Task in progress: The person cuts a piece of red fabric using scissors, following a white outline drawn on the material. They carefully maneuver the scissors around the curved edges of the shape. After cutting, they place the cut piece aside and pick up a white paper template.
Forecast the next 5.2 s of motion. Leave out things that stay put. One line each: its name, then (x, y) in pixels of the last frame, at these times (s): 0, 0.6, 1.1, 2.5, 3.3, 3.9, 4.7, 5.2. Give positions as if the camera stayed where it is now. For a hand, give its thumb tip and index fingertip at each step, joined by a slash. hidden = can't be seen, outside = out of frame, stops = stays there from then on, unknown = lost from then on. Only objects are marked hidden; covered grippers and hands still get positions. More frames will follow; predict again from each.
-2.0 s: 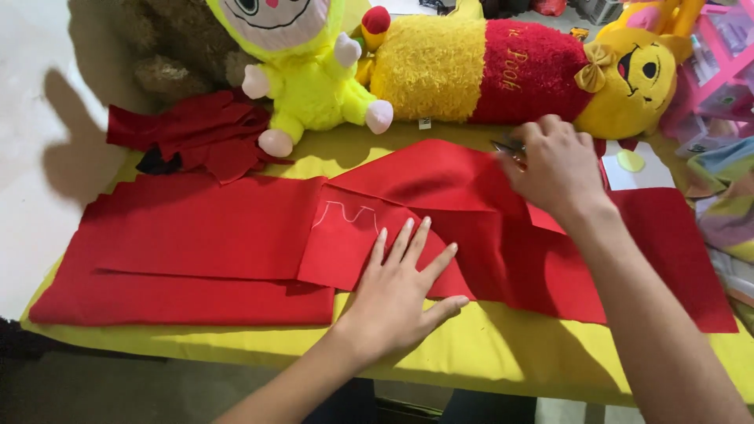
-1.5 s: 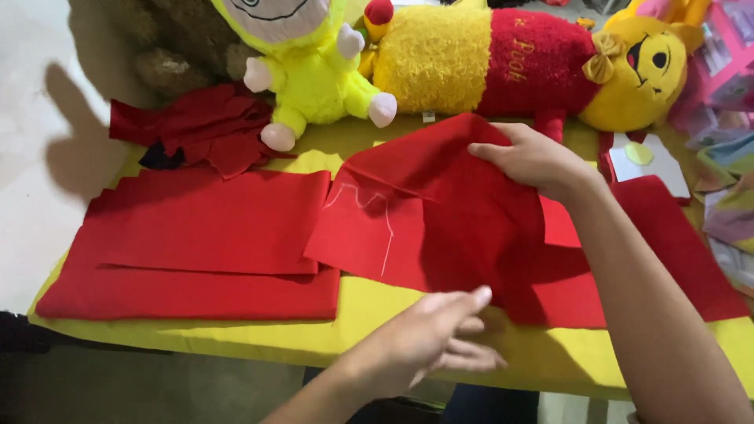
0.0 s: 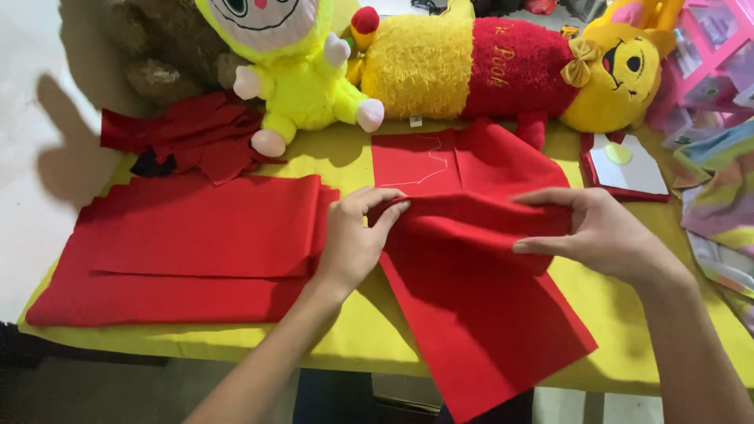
red fabric with white outline: (477, 241) (471, 242) (466, 232) (459, 237) (485, 258) (482, 253) (484, 246) (477, 238)
small black thread snips: hidden (530, 160) (530, 160) (530, 160) (530, 160) (509, 157) (629, 86) (499, 194)
left hand: (403, 207)/(404, 197) (430, 247)/(425, 198) (428, 206)/(413, 201) (494, 350)/(506, 314) (422, 247)/(382, 206) (416, 238)/(402, 237) (418, 224)/(412, 224) (422, 239)/(405, 189)
right hand: (523, 251)/(512, 208) (513, 228)/(516, 218) (533, 207)/(510, 192) (577, 265)/(548, 256) (560, 245)/(577, 210) (513, 180)/(529, 156) (610, 128)/(622, 114) (501, 220)/(511, 215)

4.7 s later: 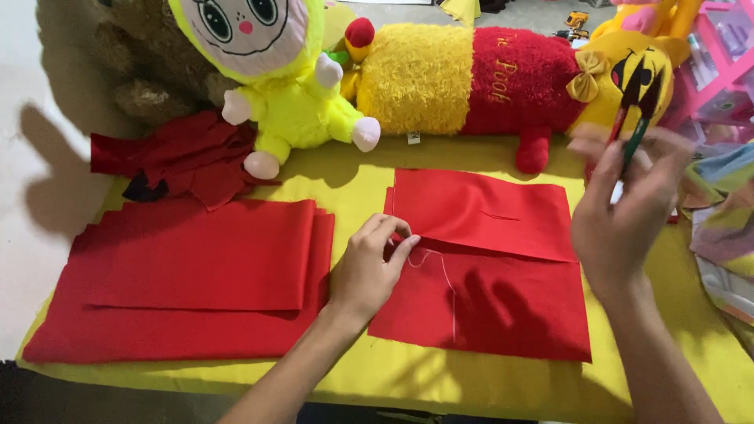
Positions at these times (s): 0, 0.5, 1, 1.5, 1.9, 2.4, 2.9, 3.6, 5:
red fabric with white outline: (483, 264) (476, 254) (473, 247) (479, 240) (474, 235) (469, 227) (471, 219) (475, 215) (484, 212)
small black thread snips: (630, 118) (497, 213) (506, 201) (526, 239) (548, 216) (492, 200) (517, 174) (512, 227) (509, 284)
left hand: (414, 241)/(409, 240) (419, 258)/(401, 206) (430, 265)/(424, 218) (437, 227)/(440, 202) (450, 249)/(444, 198) (439, 220)/(444, 185) (441, 211)/(451, 190) (473, 231)/(470, 210) (465, 238)/(460, 217)
right hand: (613, 147)/(625, 133) (501, 233)/(512, 228) (512, 219)/(520, 210) (522, 267)/(513, 250) (537, 217)/(511, 207) (507, 217)/(494, 188) (525, 190)/(508, 164) (502, 238)/(476, 232) (496, 281)/(484, 297)

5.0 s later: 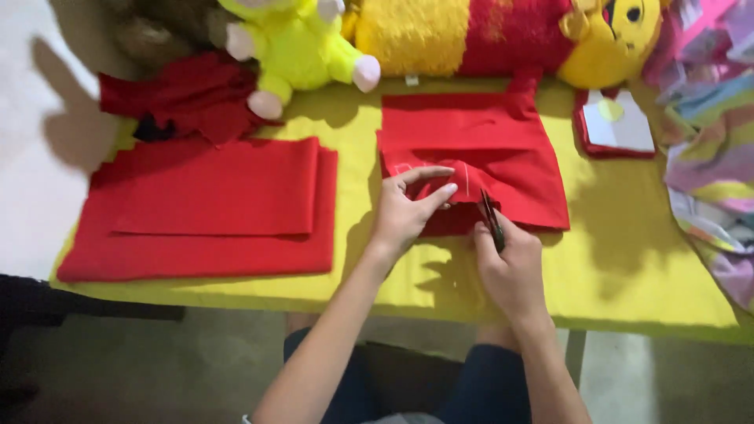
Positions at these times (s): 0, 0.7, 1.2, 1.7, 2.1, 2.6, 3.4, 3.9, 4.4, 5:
small black thread snips: (492, 221) (482, 200) (482, 197) (478, 197) (478, 200) (483, 193) (486, 190) (478, 195) stops
left hand: (455, 189)/(451, 168) (470, 186)/(459, 159) (470, 186)/(456, 160) (469, 186)/(455, 160) (470, 190)/(456, 163) (475, 193)/(463, 165) (481, 197)/(468, 169) (426, 140)/(434, 124) (469, 192)/(446, 158) (467, 188)/(449, 153)
right hand: (482, 225)/(471, 241) (488, 200)/(467, 234) (484, 200)/(464, 238) (483, 204)/(468, 244) (482, 206)/(469, 249) (489, 203)/(473, 243) (491, 200)/(472, 238) (482, 203)/(466, 244) (485, 201)/(469, 244) (487, 209)/(472, 250)

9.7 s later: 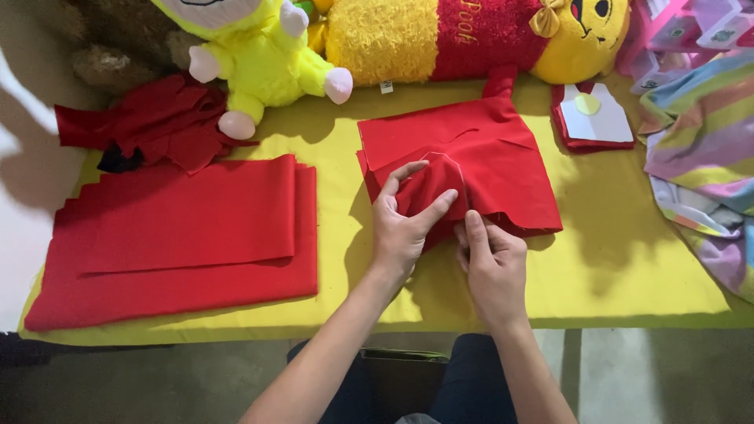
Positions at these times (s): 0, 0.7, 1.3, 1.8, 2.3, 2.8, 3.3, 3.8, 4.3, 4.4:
left hand: (459, 193)/(427, 161) (458, 195)/(426, 160) (455, 195)/(421, 159) (457, 196)/(425, 160) (457, 196)/(425, 159) (463, 201)/(431, 163) (465, 206)/(434, 165) stops

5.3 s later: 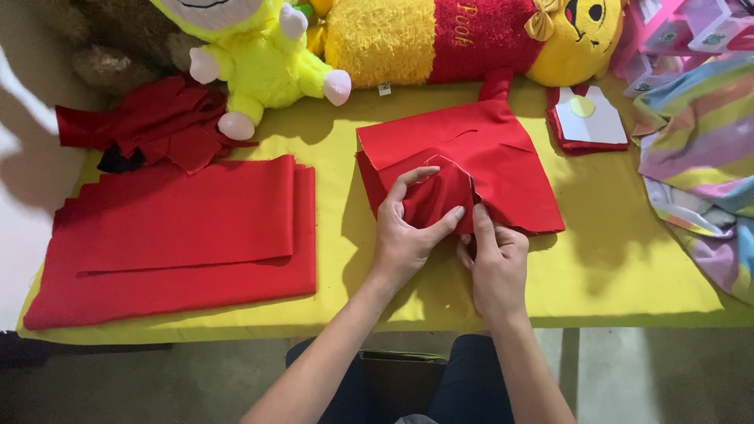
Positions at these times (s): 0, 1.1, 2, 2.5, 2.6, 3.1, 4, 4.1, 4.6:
small black thread snips: (477, 199) (475, 201) (480, 199) (480, 201) (480, 200) (481, 200) (479, 204) (469, 213) (458, 213)
left hand: (470, 216)/(442, 170) (462, 202)/(439, 174) (470, 213)/(448, 175) (469, 212)/(447, 175) (471, 211)/(448, 175) (473, 213)/(448, 177) (462, 200)/(443, 175) (445, 187)/(429, 164) (428, 199)/(426, 175)
right hand: (481, 209)/(467, 246) (474, 211)/(464, 248) (485, 208)/(468, 246) (484, 207)/(470, 247) (485, 209)/(471, 249) (483, 209)/(471, 249) (484, 210)/(472, 252) (482, 219)/(461, 265) (463, 213)/(464, 260)

